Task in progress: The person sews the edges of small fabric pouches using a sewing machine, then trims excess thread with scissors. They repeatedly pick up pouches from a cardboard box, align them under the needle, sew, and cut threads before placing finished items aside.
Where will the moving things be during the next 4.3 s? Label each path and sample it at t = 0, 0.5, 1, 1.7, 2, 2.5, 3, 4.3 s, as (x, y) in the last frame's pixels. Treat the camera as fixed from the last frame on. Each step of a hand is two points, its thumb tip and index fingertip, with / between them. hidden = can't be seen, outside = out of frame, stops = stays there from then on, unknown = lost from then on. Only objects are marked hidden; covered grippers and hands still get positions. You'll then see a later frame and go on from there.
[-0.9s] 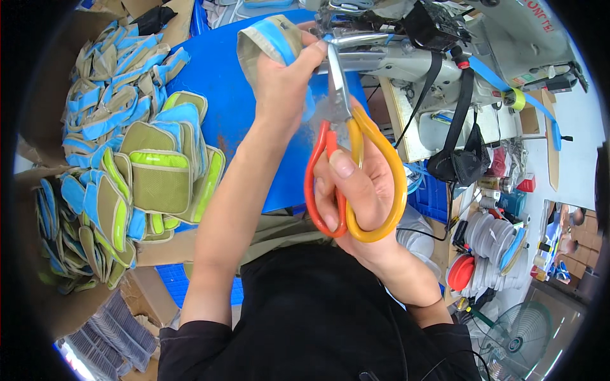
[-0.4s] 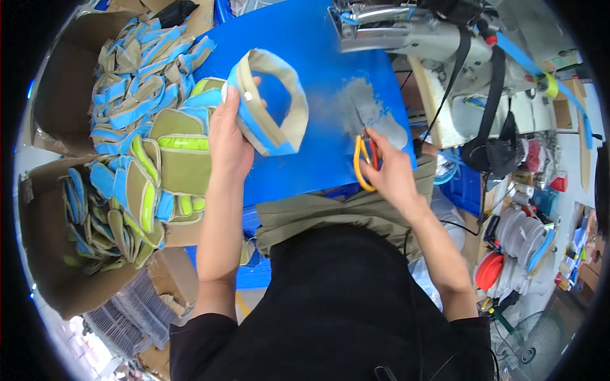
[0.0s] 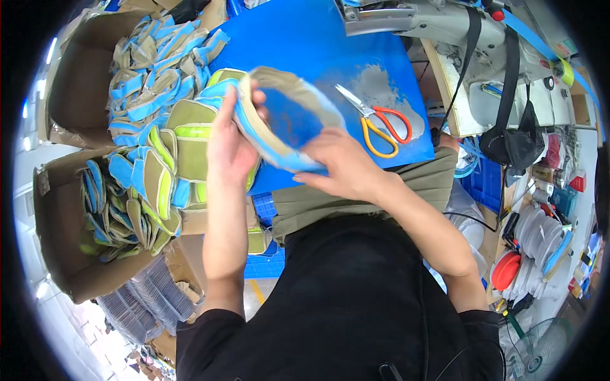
blue and khaki fabric loop: (286, 122) (282, 129) (302, 136) (289, 137) (300, 140) (315, 157) (312, 171) (311, 185)
olive pouch panel with lime stripe: (157, 186) (157, 186) (157, 186) (157, 186) (157, 186) (157, 186) (164, 162) (174, 135)
left hand: (228, 90)/(254, 83) (199, 70)/(221, 57) (259, 97)/(292, 81) (237, 102)/(268, 80) (243, 101)/(289, 83) (214, 182)/(213, 177) (155, 180)/(156, 184) (160, 150)/(158, 148)
right hand: (306, 184)/(302, 162) (350, 188)/(359, 189) (320, 158)/(325, 157) (323, 155)/(326, 153) (337, 154)/(342, 151) (342, 166)/(345, 162) (341, 186)/(344, 182) (340, 206)/(336, 202)

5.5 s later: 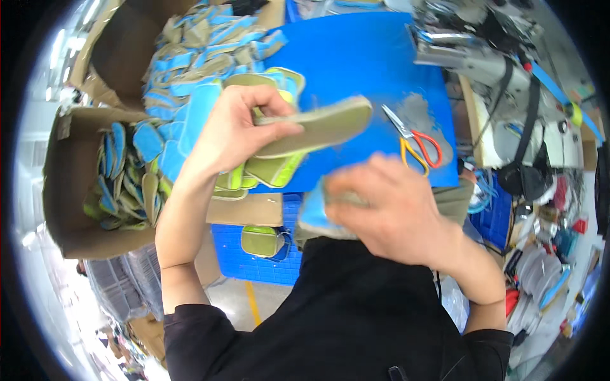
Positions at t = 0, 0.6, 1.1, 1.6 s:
blue and khaki fabric loop: (326, 208) (376, 169) (373, 155) (376, 159)
olive pouch panel with khaki edging: (313, 129) (374, 113) (389, 123) (396, 135)
left hand: (294, 130)/(285, 124) (371, 126)/(382, 141) (369, 128)/(360, 124) (368, 131)/(362, 129)
right hand: (355, 217)/(348, 210) (399, 157)/(401, 151) (407, 160)/(411, 154) (408, 161)/(415, 157)

